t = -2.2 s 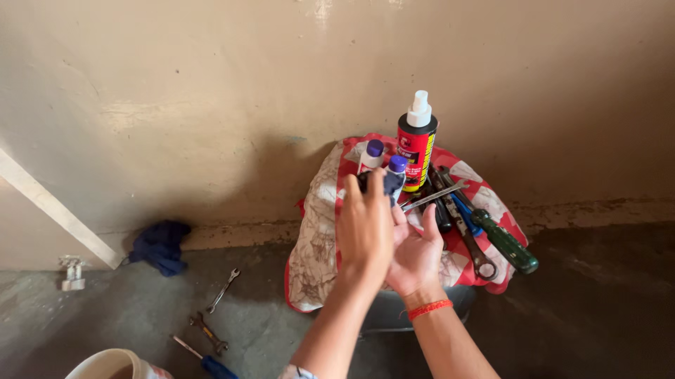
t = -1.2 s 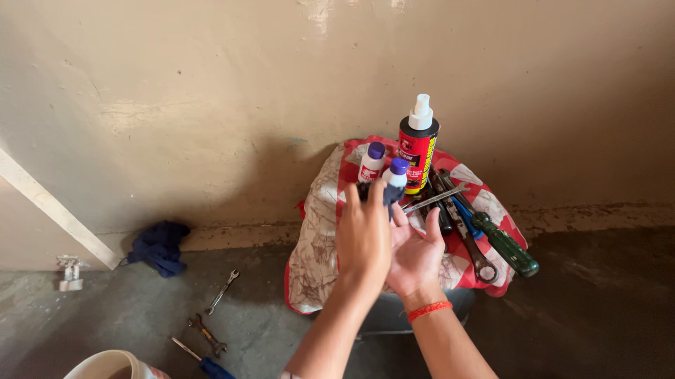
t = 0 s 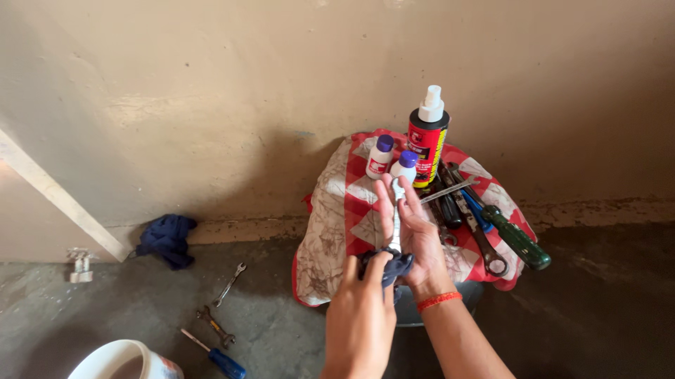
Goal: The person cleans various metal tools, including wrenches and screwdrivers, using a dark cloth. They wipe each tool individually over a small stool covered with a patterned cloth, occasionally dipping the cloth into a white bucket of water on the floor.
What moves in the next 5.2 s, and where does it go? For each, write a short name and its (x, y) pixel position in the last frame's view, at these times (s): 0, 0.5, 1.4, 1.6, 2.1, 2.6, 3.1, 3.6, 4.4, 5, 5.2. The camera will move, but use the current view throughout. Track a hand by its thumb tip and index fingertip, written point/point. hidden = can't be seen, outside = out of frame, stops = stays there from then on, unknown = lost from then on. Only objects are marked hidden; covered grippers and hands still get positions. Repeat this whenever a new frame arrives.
dark navy wiping cloth: (386, 265) (405, 240) (406, 203) (406, 218) (399, 207) (398, 259) (355, 285) (351, 289) (330, 298) (326, 252) (334, 216)
short silver wrench: (397, 219) (410, 217) (414, 227) (415, 230) (409, 230) (404, 230) (400, 227) (419, 219) (356, 193) (360, 197) hidden
left hand: (389, 276)/(385, 252) (413, 257)/(409, 226) (405, 215)/(403, 187) (404, 231)/(404, 208) (402, 219)/(403, 189) (403, 277)/(399, 245) (357, 282)/(347, 261) (353, 285)/(340, 265) (334, 296)/(321, 275) (329, 246)/(314, 233) (332, 214)/(323, 198)
right hand: (404, 202)/(399, 176) (425, 197)/(399, 175) (423, 203)/(398, 179) (419, 202)/(393, 174) (413, 208)/(390, 182) (415, 209)/(389, 180) (406, 211)/(404, 216) (423, 212)/(419, 191) (355, 203)/(352, 197) (361, 225)/(363, 206) (360, 226)/(361, 201)

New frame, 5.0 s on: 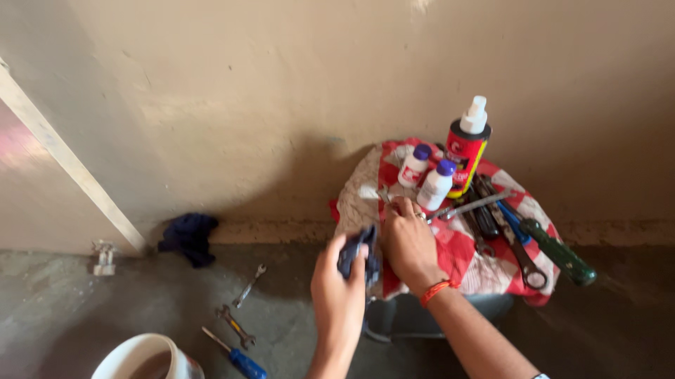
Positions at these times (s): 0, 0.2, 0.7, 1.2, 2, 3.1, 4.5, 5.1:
dark navy wiping cloth: (359, 255) (366, 220) (309, 287) (239, 324) (229, 317) (331, 286) (471, 191) (462, 220)
short silver wrench: (387, 203) hidden hidden hidden hidden (400, 207) stops
slim silver open-end wrench: (250, 285) (250, 285) (250, 285) (250, 285) (239, 277) (483, 225) hidden (471, 216)
left hand: (362, 249)/(346, 236) (366, 218)/(356, 202) (310, 270)/(309, 255) (233, 313)/(230, 303) (227, 308)/(225, 298) (332, 272)/(330, 250) (466, 206)/(466, 177) (465, 234)/(464, 204)
right hand: (388, 231)/(390, 212) (388, 232)/(389, 207) (371, 250)/(370, 225) (282, 318)/(262, 297) (261, 278)/(255, 276) (487, 224)/(493, 188) (528, 219)/(472, 199) (528, 212)/(467, 186)

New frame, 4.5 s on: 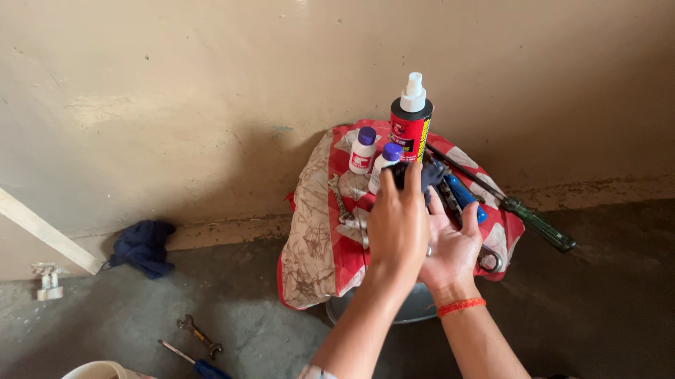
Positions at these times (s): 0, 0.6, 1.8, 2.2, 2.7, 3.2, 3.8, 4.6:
dark navy wiping cloth: (416, 176) (407, 208) (399, 175) (403, 188) (395, 239) (381, 222) (386, 208) (385, 202)
slim silver open-end wrench: hidden (413, 205) hidden hidden (410, 201) (418, 206) (404, 220) (401, 218)
left hand: (412, 193)/(409, 161) (412, 224)/(408, 191) (404, 187)/(401, 164) (403, 213)/(400, 174) (391, 242)/(384, 215) (381, 217)/(372, 198) (395, 226)/(392, 191) (392, 221)/(391, 184)
right hand: (478, 200)/(422, 183) (476, 193)/(411, 171) (473, 198)/(409, 182) (461, 195)/(417, 188) (413, 204)/(415, 175) (427, 194)/(404, 189) (444, 199)/(395, 183) (459, 199)/(394, 183)

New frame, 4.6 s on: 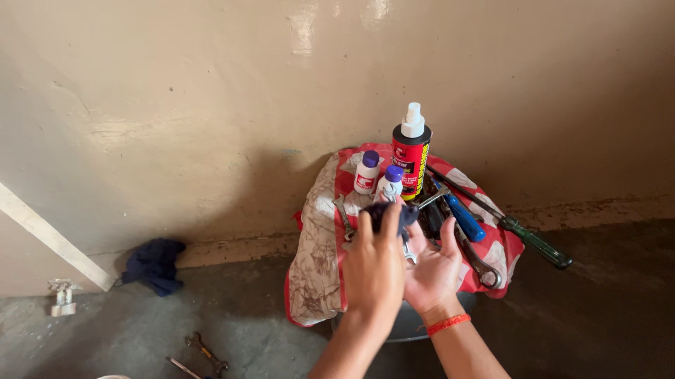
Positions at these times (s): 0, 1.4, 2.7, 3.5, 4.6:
dark navy wiping cloth: (388, 217) (405, 255) (394, 236) (389, 214) (404, 240)
left hand: (395, 234)/(393, 200) (409, 268)/(409, 240) (407, 250)/(405, 218) (396, 229)/(387, 198) (415, 260)/(405, 221)

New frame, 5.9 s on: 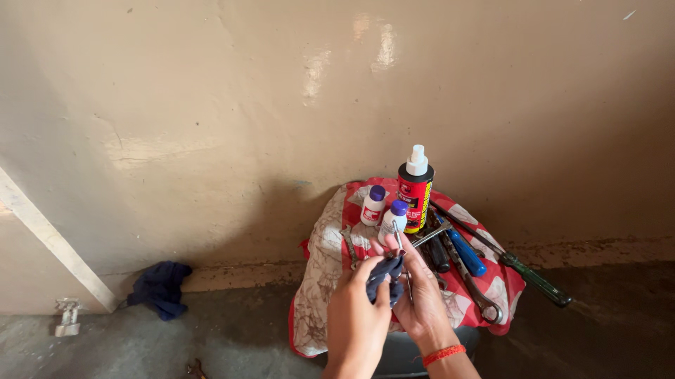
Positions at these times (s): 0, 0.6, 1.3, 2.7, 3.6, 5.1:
dark navy wiping cloth: (386, 278) (384, 251) (397, 267) (397, 295) (399, 283) (384, 236)
left hand: (385, 279)/(378, 257) (385, 259)/(381, 233) (410, 281)/(404, 245) (404, 319)/(408, 279) (410, 299)/(412, 271) (397, 256)/(394, 223)
right hand: (409, 252)/(398, 232) (436, 246)/(396, 228) (442, 240)/(392, 225) (452, 243)/(390, 223) (420, 246)/(396, 229) (432, 240)/(396, 225)

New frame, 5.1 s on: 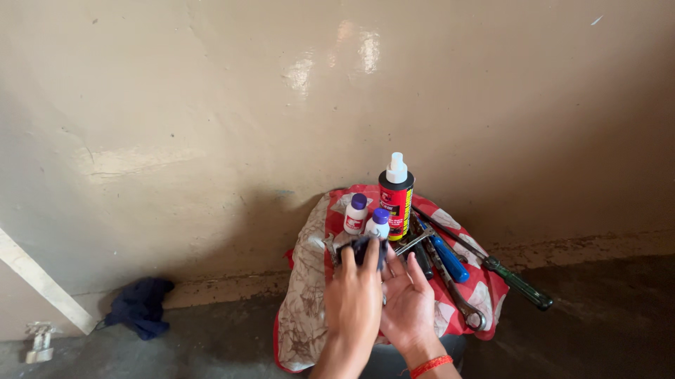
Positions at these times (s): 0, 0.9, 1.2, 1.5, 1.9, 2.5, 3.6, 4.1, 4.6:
dark navy wiping cloth: (363, 251) (366, 253) (364, 261) (364, 289) (354, 304) (373, 281) (374, 266) (376, 283) (382, 319)
left hand: (377, 270)/(373, 237) (372, 273)/(369, 239) (368, 273)/(365, 247) (378, 309)/(370, 271) (353, 303)/(350, 274) (381, 298)/(377, 263) (374, 281)/(371, 249) (382, 297)/(380, 265) (389, 347)/(386, 305)
right hand: (411, 254)/(375, 239) (414, 253)/(373, 240) (412, 251)/(371, 240) (406, 256)/(375, 242) (387, 259)/(382, 239) (395, 264)/(373, 236) (432, 255)/(373, 239) (435, 256)/(374, 239) (398, 267)/(376, 240)

